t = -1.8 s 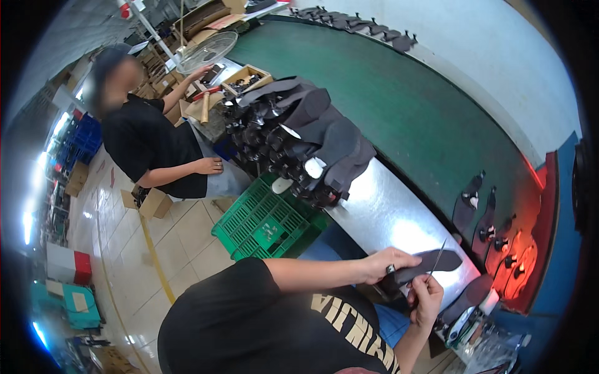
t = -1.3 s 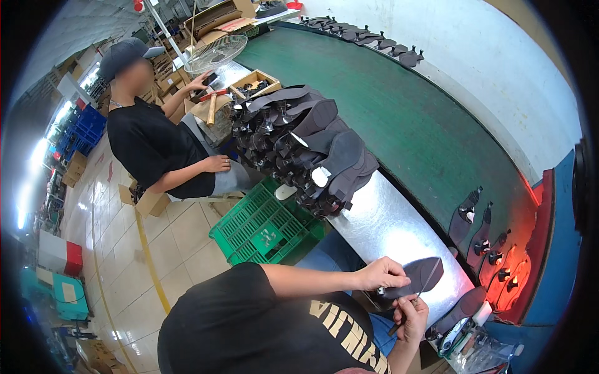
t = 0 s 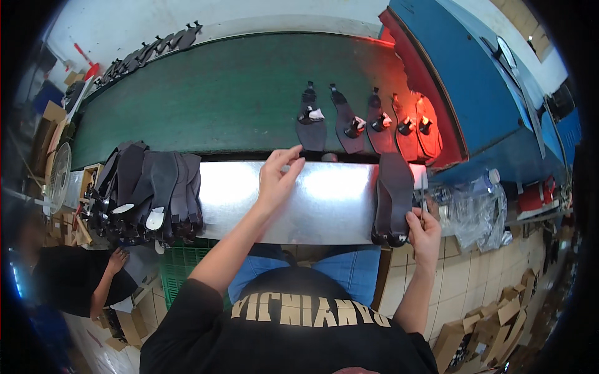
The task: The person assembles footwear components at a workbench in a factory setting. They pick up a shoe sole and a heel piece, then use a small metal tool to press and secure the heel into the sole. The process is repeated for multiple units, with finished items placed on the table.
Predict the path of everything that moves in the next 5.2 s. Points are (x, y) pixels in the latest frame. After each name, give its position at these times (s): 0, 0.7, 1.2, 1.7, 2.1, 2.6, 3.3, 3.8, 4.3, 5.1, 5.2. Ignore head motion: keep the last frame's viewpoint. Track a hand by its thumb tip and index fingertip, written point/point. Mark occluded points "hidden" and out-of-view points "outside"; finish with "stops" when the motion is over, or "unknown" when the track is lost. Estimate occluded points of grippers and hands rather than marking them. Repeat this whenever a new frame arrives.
thin metal awl with wooden handle: (422, 206) (352, 189) (353, 198) (354, 210) stops
black shoe sole: (311, 123) (312, 121) (336, 231) (322, 249) (321, 256) (323, 258) (322, 264) (323, 262) (320, 261) (317, 258) (317, 256)
black heel piece with white face: (311, 116) (308, 113) (319, 229) (295, 241) (292, 242) (292, 244) (298, 257) (301, 254) (300, 250) (298, 244) (298, 244)
left hand: (300, 161)/(300, 147) (314, 121)/(308, 111) (310, 234)/(313, 221) (286, 242)/(287, 224) (286, 249)/(288, 230) (289, 253)/(292, 233) (283, 262)/(298, 246) (288, 258)/(302, 240) (289, 254)/(302, 235) (290, 250)/(304, 231) (290, 245)/(303, 227)
right hand: (409, 213)/(410, 206) (354, 209)/(354, 193) (350, 218)/(348, 199) (318, 266)/(326, 241) (316, 270)/(322, 244) (318, 268)/(319, 246) (317, 271)/(317, 249) (316, 268)/(315, 247) (312, 265)/(311, 258) (307, 268)/(311, 258) (308, 268)/(310, 258)

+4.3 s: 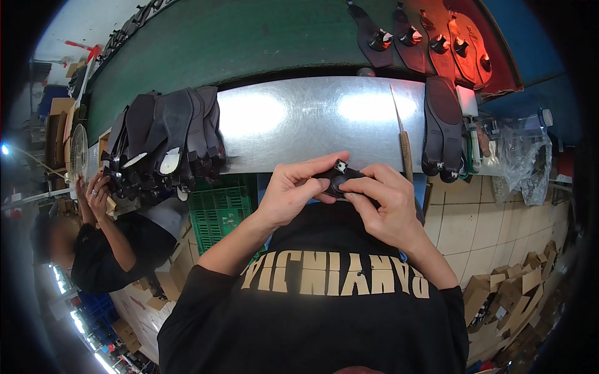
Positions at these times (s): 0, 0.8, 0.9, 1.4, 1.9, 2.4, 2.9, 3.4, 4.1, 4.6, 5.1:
thin metal awl with wooden handle: (402, 131) (402, 131) (402, 131) (402, 131) (402, 131) (402, 131) (402, 122) (327, 180) (344, 169) (331, 177) (336, 170)
black shoe sole: (363, 190) (359, 186) (359, 184) (354, 187) (357, 186) (353, 184) (328, 130) (363, 128) (370, 128) (370, 145) (367, 150)
black heel piece with white face: (339, 176) (337, 169) (337, 169) (328, 185) (327, 187) (318, 187) (291, 166) (318, 178) (318, 171) (315, 163) (302, 165)
left hand: (325, 181)/(341, 157) (327, 176)/(342, 154) (326, 170)/(342, 148) (324, 168)/(343, 166) (331, 179)/(341, 173) (328, 173)/(335, 174) (284, 149)/(301, 140) (317, 139)/(331, 147) (321, 140)/(327, 149) (281, 128)/(324, 151) (254, 130)/(316, 154)
right hand: (353, 195)/(352, 186) (348, 199)/(352, 186) (349, 199)/(352, 186) (355, 187)/(364, 184) (354, 186)/(363, 180) (348, 181)/(355, 176) (400, 136)/(401, 118) (340, 193)/(342, 158) (349, 181)/(349, 158) (337, 190)/(332, 162) (351, 182)/(345, 177)

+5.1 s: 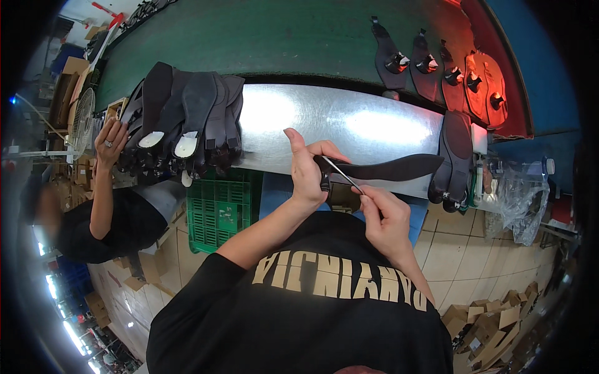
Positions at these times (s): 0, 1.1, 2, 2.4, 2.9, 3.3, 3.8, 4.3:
thin metal awl with wooden handle: (353, 183) (350, 172) (325, 220) (424, 154) (459, 160) (400, 142) (409, 147) (421, 154)
black shoe sole: (386, 170) (332, 113) (349, 116) (421, 95) (465, 146) stops
black heel piece with white face: (324, 173) (331, 179) (337, 181) (411, 159) (458, 190) stops
black shoe sole: (388, 58) (388, 58) (388, 58) (388, 58) (388, 58) (386, 55) (405, 178) (393, 196)
black heel piece with white face: (397, 63) (397, 63) (397, 63) (397, 63) (386, 58) (375, 48) (389, 167) (361, 180)
left hand: (283, 131)/(337, 165) (300, 126)/(334, 150) (322, 126)/(346, 152) (402, 114)/(415, 127) (386, 66)/(376, 48) (376, 54)/(372, 44) (370, 163)/(377, 153) (347, 176)/(354, 158)
right hand: (365, 198)/(361, 192) (362, 191)/(362, 179) (352, 213)/(355, 208) (416, 171)/(432, 148) (458, 179)/(461, 166) (405, 155)/(407, 143) (437, 157)/(424, 144) (380, 214)/(394, 180)

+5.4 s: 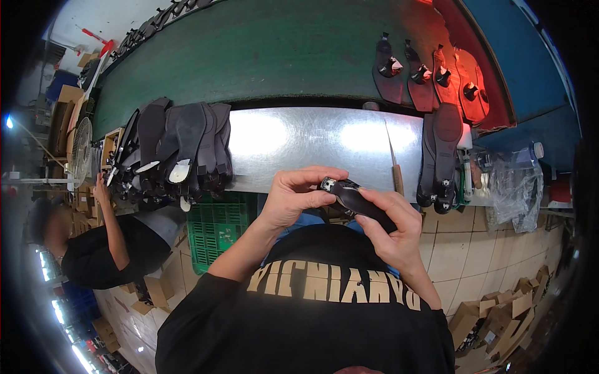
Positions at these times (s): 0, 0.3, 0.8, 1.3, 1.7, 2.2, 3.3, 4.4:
black heel piece with white face: (335, 191) (339, 197) (344, 206) (344, 197) (344, 193) (343, 192) (329, 203) (330, 206)
left hand: (329, 201)/(337, 178) (326, 208)/(339, 185) (321, 213)/(343, 196) (329, 199)/(345, 183) (331, 197)/(347, 178) (330, 200)/(347, 181) (325, 182)/(340, 189) (338, 203)/(341, 201)
right hand: (363, 217)/(366, 192) (362, 220)/(363, 195) (358, 221)/(361, 198) (356, 215)/(354, 202) (353, 212)/(352, 206) (345, 227)/(350, 212) (352, 209)/(360, 206) (356, 211)/(362, 208)

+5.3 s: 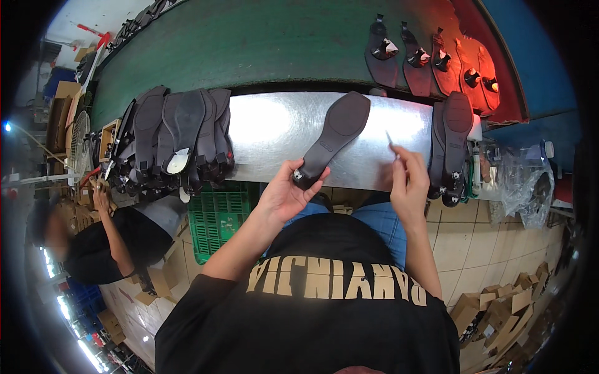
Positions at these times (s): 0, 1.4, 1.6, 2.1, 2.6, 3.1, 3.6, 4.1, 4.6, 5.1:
thin metal awl with wooden handle: (395, 151) (354, 178) (358, 179) (337, 187) (346, 180) (332, 191) (347, 177) (349, 176) (338, 182) (305, 218)
black heel piece with white face: (303, 177) (326, 181) (322, 183) (323, 174) (312, 178) (309, 173) (323, 182) (326, 182) (326, 183) (328, 177)
black shoe sole: (333, 138) (369, 141) (366, 150) (368, 143) (373, 159) (367, 182) (391, 149) (344, 130) (321, 123) (323, 124)
black heel piece with white face: (303, 177) (326, 181) (323, 183) (324, 173) (314, 177) (311, 172) (324, 182) (326, 181) (325, 183) (328, 177)
left hand: (302, 158)/(317, 159) (326, 150)/(337, 159) (315, 146)/(335, 159) (301, 137)/(339, 153) (283, 143)/(331, 163) (284, 123)/(317, 158) (316, 129)/(337, 155) (318, 133)/(338, 150) (295, 127)/(332, 151) (299, 122)/(332, 148)
right hand: (396, 167)/(394, 148) (357, 193)/(351, 175) (359, 195)/(350, 177) (343, 201)/(342, 172) (355, 195)/(350, 181) (341, 209)/(336, 202) (357, 192)/(346, 181) (360, 189)/(362, 184) (347, 195)/(353, 197) (325, 222)/(330, 222)

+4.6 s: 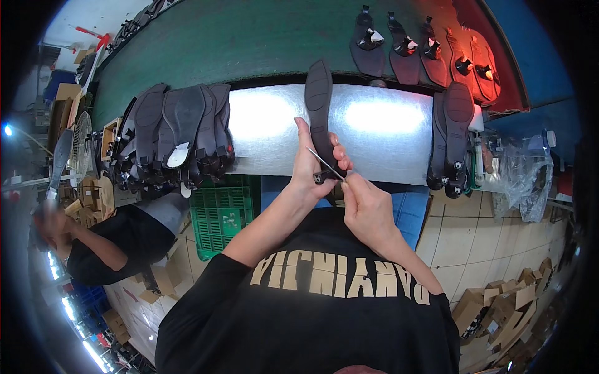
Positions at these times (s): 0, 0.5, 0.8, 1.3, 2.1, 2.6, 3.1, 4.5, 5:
thin metal awl with wooden handle: (337, 174) (305, 210) (338, 160) (486, 147) (483, 153) (400, 120) hidden (409, 138) (409, 138)
black heel piece with white face: (325, 175) (328, 169) (337, 164) (477, 167) (459, 173) stops
black shoe sole: (318, 114) (321, 115) (327, 113) (475, 116) (463, 128) stops
black heel piece with white face: (325, 175) (328, 169) (337, 164) (477, 167) (459, 173) stops
black shoe sole: (367, 45) (367, 45) (367, 45) (367, 45) (367, 45) (367, 45) (401, 151) (396, 187) (380, 169)
black heel piece with white face: (371, 39) (371, 39) (371, 39) (371, 39) (371, 39) (369, 42) (394, 138) (341, 156) (325, 156)
left hand: (293, 120)/(330, 142) (297, 115)/(331, 140) (314, 112)/(347, 127) (372, 206)/(429, 195) (328, 210)/(448, 204) (370, 47)/(362, 35) (379, 134)/(385, 117) (329, 172)/(328, 152) (327, 166)/(318, 159)
right hand: (347, 186)/(352, 188) (325, 214)/(331, 213) (341, 181)/(346, 166) (472, 165)/(479, 157) (480, 167)/(482, 147) (403, 143)/(403, 124) (436, 140)/(425, 116) (387, 178)/(392, 142) (377, 147)/(373, 124)

